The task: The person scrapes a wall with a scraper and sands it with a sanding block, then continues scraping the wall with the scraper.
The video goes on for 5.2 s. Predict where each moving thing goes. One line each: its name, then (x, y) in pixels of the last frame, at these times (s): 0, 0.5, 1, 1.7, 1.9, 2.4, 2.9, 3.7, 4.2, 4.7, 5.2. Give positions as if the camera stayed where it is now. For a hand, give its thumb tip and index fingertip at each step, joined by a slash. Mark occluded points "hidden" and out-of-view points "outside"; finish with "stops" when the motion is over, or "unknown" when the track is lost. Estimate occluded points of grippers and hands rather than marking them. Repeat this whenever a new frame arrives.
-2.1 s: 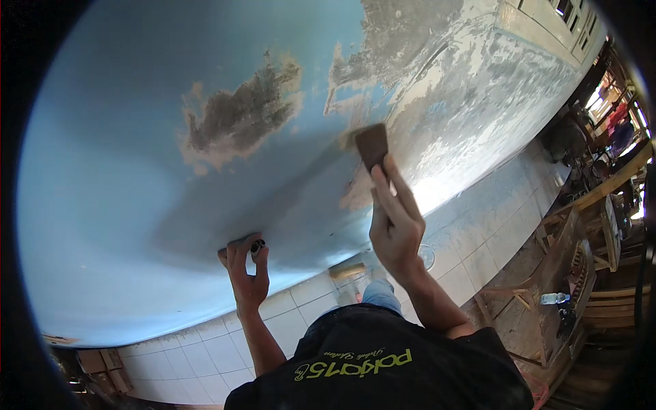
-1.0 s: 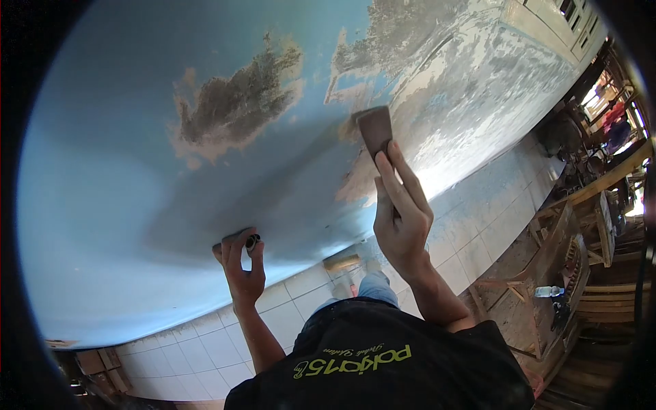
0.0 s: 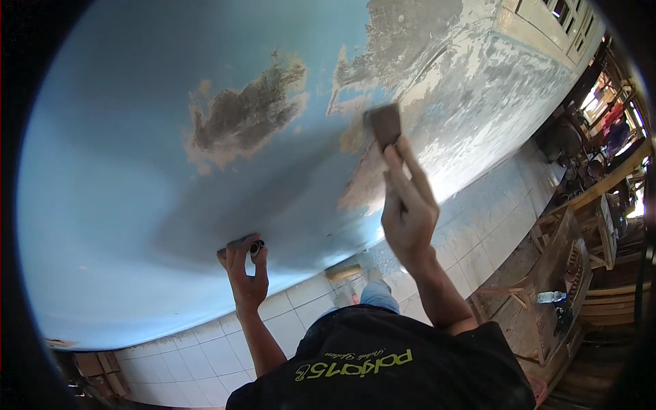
wide metal scraper: (386, 131) (373, 149) (379, 134) (373, 140) (386, 112) (389, 116) (387, 122) (402, 108) (395, 111) (397, 107) (402, 102)
small dark-handled scraper: (256, 247) (256, 247) (256, 247) (256, 247) (256, 248) (256, 248) (250, 249) (225, 261) stops
left hand: (262, 251)/(258, 238) (263, 250)/(257, 239) (262, 252)/(258, 239) (261, 251)/(257, 240) (262, 254)/(257, 241) (260, 251)/(257, 239) (260, 251)/(256, 242) (223, 255)/(227, 249) (227, 250)/(231, 247) stops
right hand: (393, 179)/(389, 149) (382, 191)/(376, 163) (388, 183)/(383, 155) (385, 188)/(377, 159) (392, 173)/(388, 141) (397, 168)/(394, 135) (395, 179)/(398, 146) (399, 165)/(406, 131) (397, 172)/(401, 134) (402, 164)/(407, 126) (401, 162)/(410, 130)

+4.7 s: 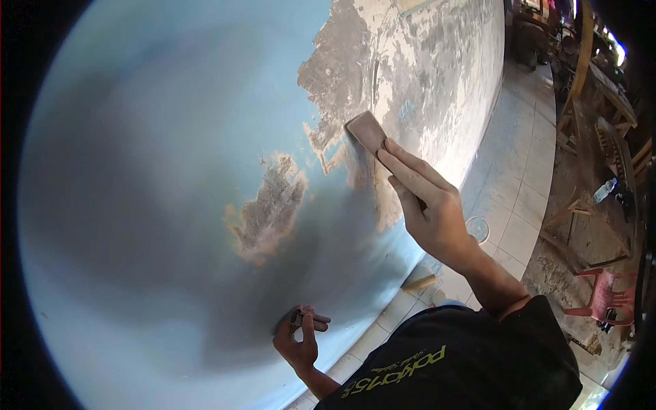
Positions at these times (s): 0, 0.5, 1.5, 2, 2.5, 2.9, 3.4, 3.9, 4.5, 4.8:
wide metal scraper: (369, 136) (370, 130) (366, 141) (368, 183) (371, 203) (370, 182) (371, 197) (370, 191) (369, 183) (369, 183)
right hand: (400, 176)/(385, 147) (399, 176)/(389, 148) (399, 193)/(379, 162) (395, 224)/(382, 199) (391, 239)/(378, 217) (389, 227)/(378, 203) (391, 232)/(377, 212) (392, 229)/(376, 207) (393, 224)/(378, 201) (394, 224)/(378, 202)

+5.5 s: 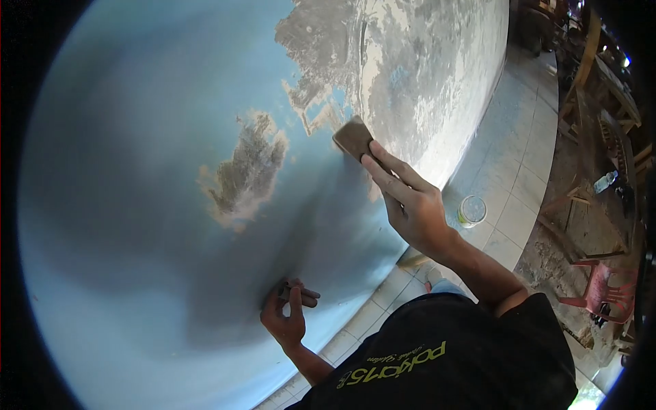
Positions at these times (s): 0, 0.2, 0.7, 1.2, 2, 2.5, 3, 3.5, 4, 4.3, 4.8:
wide metal scraper: (357, 141) (360, 152) (355, 117) (362, 142) (357, 131) (354, 119) (354, 133) (349, 110) (348, 123) (347, 113) (351, 135)
right hand: (385, 187)/(366, 160) (386, 190)/(368, 164) (384, 164)/(364, 137) (389, 180)/(368, 158) (384, 174)/(364, 153) (383, 162)/(361, 139) (380, 172)/(359, 152) (383, 156)/(358, 131) (381, 167)/(353, 144) (380, 159)/(351, 135) (382, 166)/(356, 146)

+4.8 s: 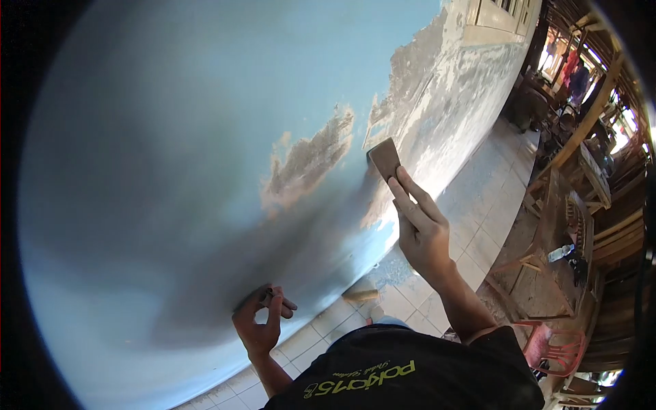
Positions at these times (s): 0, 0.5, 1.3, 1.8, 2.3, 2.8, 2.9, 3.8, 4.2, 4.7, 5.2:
wide metal scraper: (386, 162) (387, 155) (387, 149) (385, 155) (385, 159) (389, 164) (400, 143) (380, 299) (408, 244) (385, 183) (381, 184)
small dark-handled scraper: (280, 299) (281, 300) (281, 300) (280, 300) (282, 301) (283, 302) (283, 303) (338, 286) (326, 282) (288, 300) (292, 302)
right hand: (402, 197)/(391, 173) (402, 205)/(391, 181) (401, 193)/(389, 170) (401, 192)/(390, 168) (402, 204)/(392, 180) (402, 203)/(396, 178) (406, 197)/(403, 169) (398, 307)/(383, 298) (422, 263)/(414, 248) (399, 220)/(396, 190) (391, 204)/(394, 175)

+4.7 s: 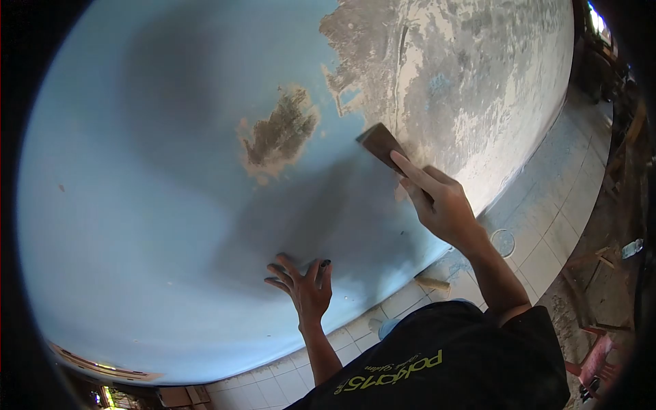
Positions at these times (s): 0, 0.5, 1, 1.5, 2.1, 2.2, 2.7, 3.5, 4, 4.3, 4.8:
wide metal scraper: (385, 148) (386, 150) (384, 140) (392, 148) (385, 134) (394, 158) (468, 253) (392, 147) (393, 139) (394, 152) (388, 133)
left hand: (328, 267)/(319, 262) (338, 274)/(328, 268) (336, 272)/(326, 268) (338, 271)/(328, 267) (337, 271)/(326, 265) (337, 271)/(326, 266) (333, 272)/(325, 261) (338, 281)/(329, 278) (337, 282)/(327, 280) (338, 279)/(329, 276) (337, 277)/(327, 272)
right hand: (408, 186)/(397, 153) (399, 170)/(400, 139) (386, 156)/(385, 175) (387, 154)/(393, 175) (381, 145)/(384, 164) (396, 170)/(392, 180) (468, 236)/(463, 235) (416, 177)/(412, 149) (412, 169)/(399, 148) (411, 181)/(400, 154) (404, 155)/(403, 188)

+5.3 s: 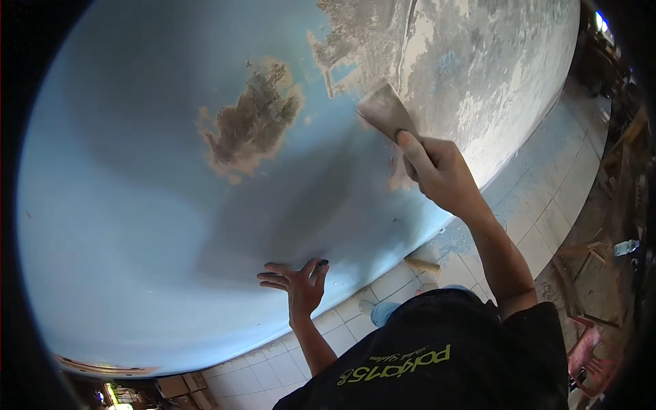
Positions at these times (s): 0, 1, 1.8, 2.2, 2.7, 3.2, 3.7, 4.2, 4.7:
wide metal scraper: (388, 114) (383, 107) (391, 111) (394, 118) (383, 87) (392, 92) (384, 59) (396, 91) (377, 74)
right hand: (402, 137)/(408, 174) (396, 127)/(409, 174) (401, 129)/(413, 179) (400, 129)/(413, 176) (391, 106)/(416, 154) (400, 112)/(424, 159) (397, 85)/(421, 136) (402, 108)/(419, 154) (389, 93)/(410, 146)

